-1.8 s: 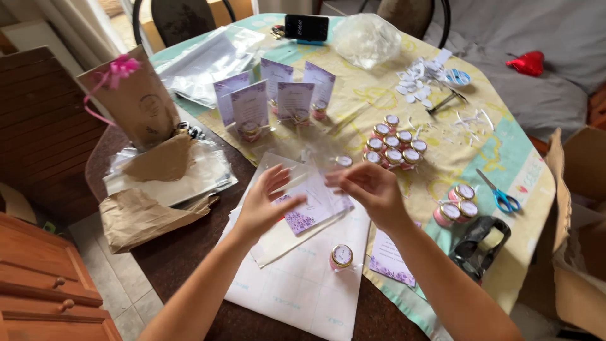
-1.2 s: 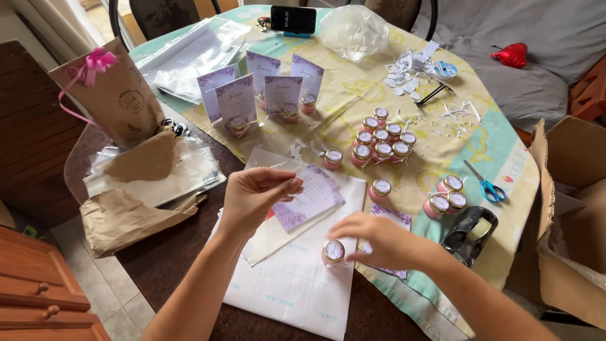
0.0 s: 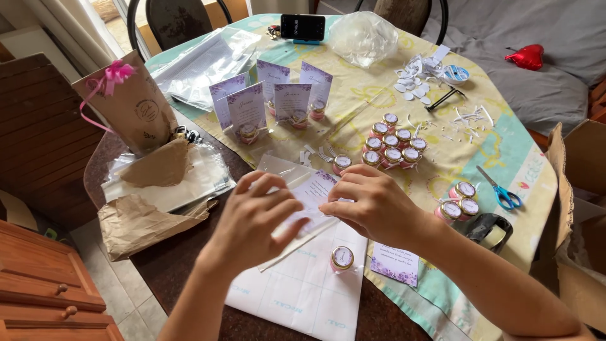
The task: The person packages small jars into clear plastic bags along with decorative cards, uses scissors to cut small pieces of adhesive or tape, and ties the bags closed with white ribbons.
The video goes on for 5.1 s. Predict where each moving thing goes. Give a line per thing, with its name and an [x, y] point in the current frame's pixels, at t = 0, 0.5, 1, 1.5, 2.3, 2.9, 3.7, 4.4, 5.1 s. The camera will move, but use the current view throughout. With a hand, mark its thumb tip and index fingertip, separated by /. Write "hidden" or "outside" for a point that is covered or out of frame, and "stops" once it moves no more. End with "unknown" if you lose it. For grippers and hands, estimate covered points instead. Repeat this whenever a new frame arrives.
small pink jar with gold lid: [342, 259] [342, 260] [344, 253] [315, 197] [320, 235] [322, 255] [315, 236] [323, 255] [323, 241]
clear plastic bag: [311, 204] [290, 204] [302, 213] [302, 224] [294, 282] [302, 277] [314, 247] [321, 248] [331, 238]
left hand: [306, 216]/[299, 214] [271, 210]/[276, 210] [290, 219]/[274, 227] [298, 230]/[299, 229] [329, 244]/[326, 235] [337, 221]/[334, 213] [313, 228]/[321, 223] [311, 220]/[324, 225] [318, 223]/[332, 220]
right hand: [326, 206]/[329, 210] [357, 262]/[340, 252] [352, 268]/[343, 237] [315, 192]/[323, 192] [328, 230]/[326, 215] [343, 259]/[318, 241] [328, 238]/[314, 223] [335, 242]/[329, 244] [354, 223]/[338, 232]

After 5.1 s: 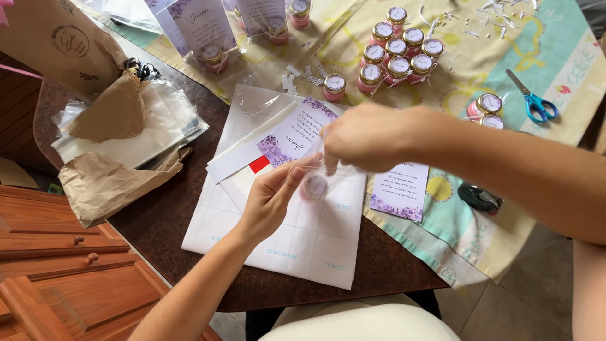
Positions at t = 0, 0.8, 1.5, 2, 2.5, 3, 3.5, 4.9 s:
small pink jar with gold lid: [314, 188] [333, 185] [336, 191] [327, 202] stops
clear plastic bag: [324, 183] [331, 177] [337, 188] [333, 199] [333, 199] [331, 196] [325, 196] [314, 188]
purple floral card: [400, 189] [400, 189] [400, 189] [393, 191] [398, 201] [400, 177] [333, 193] [312, 176]
left hand: [305, 169]/[322, 163] [307, 193]/[305, 193] [312, 200]/[322, 186] [322, 212]/[318, 169] [311, 213]/[310, 196] [302, 200]/[305, 199] [310, 206]/[305, 205] [306, 195]/[298, 193]
right hand: [350, 163]/[332, 175] [362, 174]/[371, 173] [408, 185]/[415, 144] [403, 194]/[412, 148] [423, 167]/[421, 170] [501, 135]/[484, 127] [383, 176]/[371, 165] [331, 192]/[322, 171]

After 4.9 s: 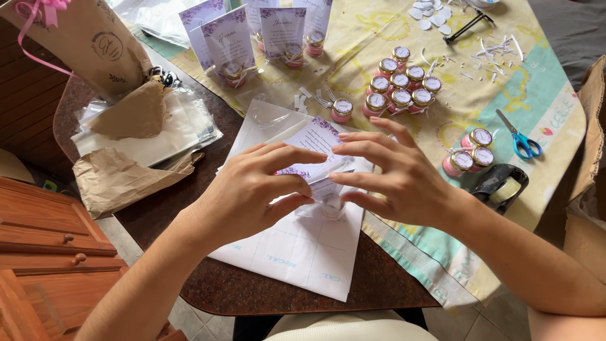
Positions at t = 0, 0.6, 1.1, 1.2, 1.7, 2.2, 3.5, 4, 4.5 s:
left hand: [318, 198]/[311, 196] [307, 207]/[306, 150] [294, 174]/[296, 172] [291, 178]/[282, 154] [457, 226]/[436, 237] [468, 220]/[457, 228] [457, 241]/[452, 241] [449, 237]/[445, 239] [449, 235]/[441, 239]
right hand: [340, 199]/[332, 180] [348, 194]/[338, 170] [363, 164]/[369, 135] [422, 150]/[421, 148] [485, 238]/[497, 227] [515, 152]/[518, 153] [466, 220]/[482, 212] [468, 219]/[475, 209] [544, 160]/[550, 152]

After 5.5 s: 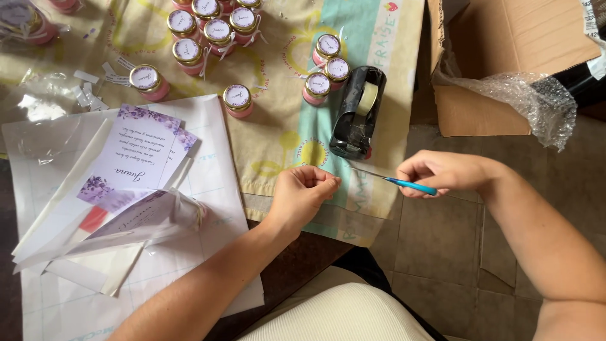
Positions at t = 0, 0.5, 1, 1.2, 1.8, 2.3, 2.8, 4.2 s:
small pink jar with gold lid: [189, 214] [189, 214] [189, 214] [189, 214] [189, 214] [203, 236] [181, 263] [187, 273]
clear plastic bag: [142, 220] [142, 220] [142, 220] [142, 220] [142, 220] [180, 232] [170, 267] [181, 281]
purple floral card: [135, 216] [135, 216] [135, 216] [135, 216] [135, 216] [179, 221] [182, 256] [184, 272]
blue-handled scissors: [400, 183] [367, 180] [368, 194] stops
piece of clear tape: [345, 173] [336, 220] [273, 289] [260, 295] hidden hidden hidden hidden
left hand: [339, 180]/[334, 186] [336, 215]/[331, 217] [269, 294]/[257, 309] [254, 302]/[246, 314] [191, 289]/[188, 273] [219, 290]/[176, 238] [190, 291]/[137, 275] [155, 287]/[143, 290]
right hand: [411, 194]/[419, 195] [380, 195]/[394, 185] [295, 292]/[286, 277] [270, 293]/[272, 290] [244, 177]/[239, 153] [235, 211]/[230, 170] [227, 230]/[223, 127] [231, 220]/[221, 130]

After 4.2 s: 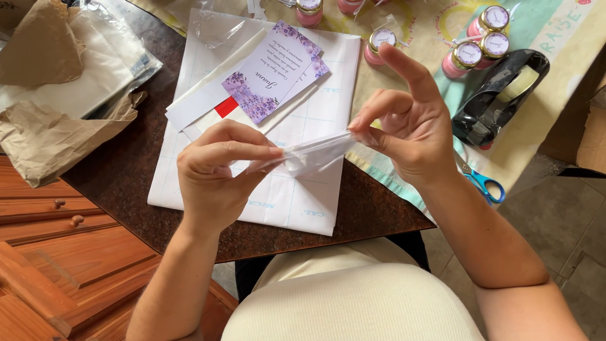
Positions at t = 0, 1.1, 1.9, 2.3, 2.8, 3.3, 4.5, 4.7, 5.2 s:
small pink jar with gold lid: [303, 164] [307, 164] hidden hidden hidden [306, 159] [316, 169] [323, 136] outside
clear plastic bag: [314, 155] [315, 151] [320, 143] [316, 144] [320, 146] [315, 146] [305, 146] [313, 92] outside
purple floral card: [317, 151] [317, 146] [322, 138] [319, 138] [322, 141] [321, 139] [300, 134] [312, 79] outside
left hand: [282, 159]/[278, 154] [282, 173]/[293, 175] [278, 154]/[347, 127] [279, 153]/[349, 131] [279, 155]/[348, 137] [290, 115]/[307, 90] [247, 78]/[254, 49] [235, 73]/[235, 52] [245, 84]/[248, 76]
right hand: [358, 134]/[387, 45] [354, 134]/[393, 49] [343, 168]/[347, 167] [328, 156]/[336, 157] [335, 140]/[350, 152] [351, 180]/[348, 162] [319, 144]/[332, 149] [346, 55]/[346, 61] outside

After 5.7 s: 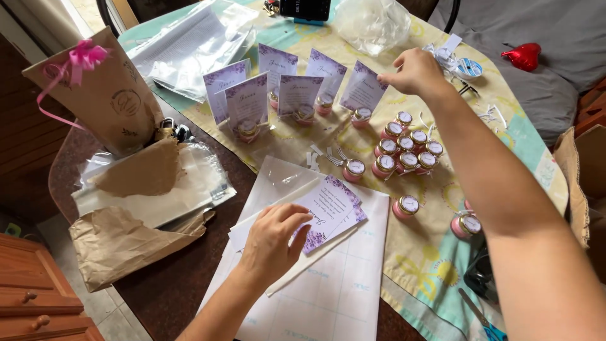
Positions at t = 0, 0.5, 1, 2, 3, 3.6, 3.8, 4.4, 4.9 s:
stack of purple floral cards: [329, 212] [329, 212] [331, 218] [318, 239] [319, 229] [317, 239] stops
purple floral card with white back: hidden hidden hidden hidden [314, 217] [341, 217] [334, 311] stops
flat cellophane packet with red label: [294, 263] [283, 253] [285, 259] [295, 262] [313, 203] [317, 193] stops
left hand: [308, 224]/[311, 220] [321, 254]/[295, 199] [307, 252]/[300, 204] [286, 298]/[278, 202] [282, 218]/[285, 219] [277, 202]/[280, 193] [287, 209]/[284, 199] [287, 217]/[290, 211] [291, 214]/[296, 208]
right hand: [376, 77]/[394, 67] [419, 324]/[411, 297] [391, 274]/[387, 258] [334, 283]/[339, 213] [329, 256]/[340, 231] [372, 242]/[368, 239] [361, 320]/[359, 298] [345, 154]/[338, 140] [347, 142]/[347, 135]

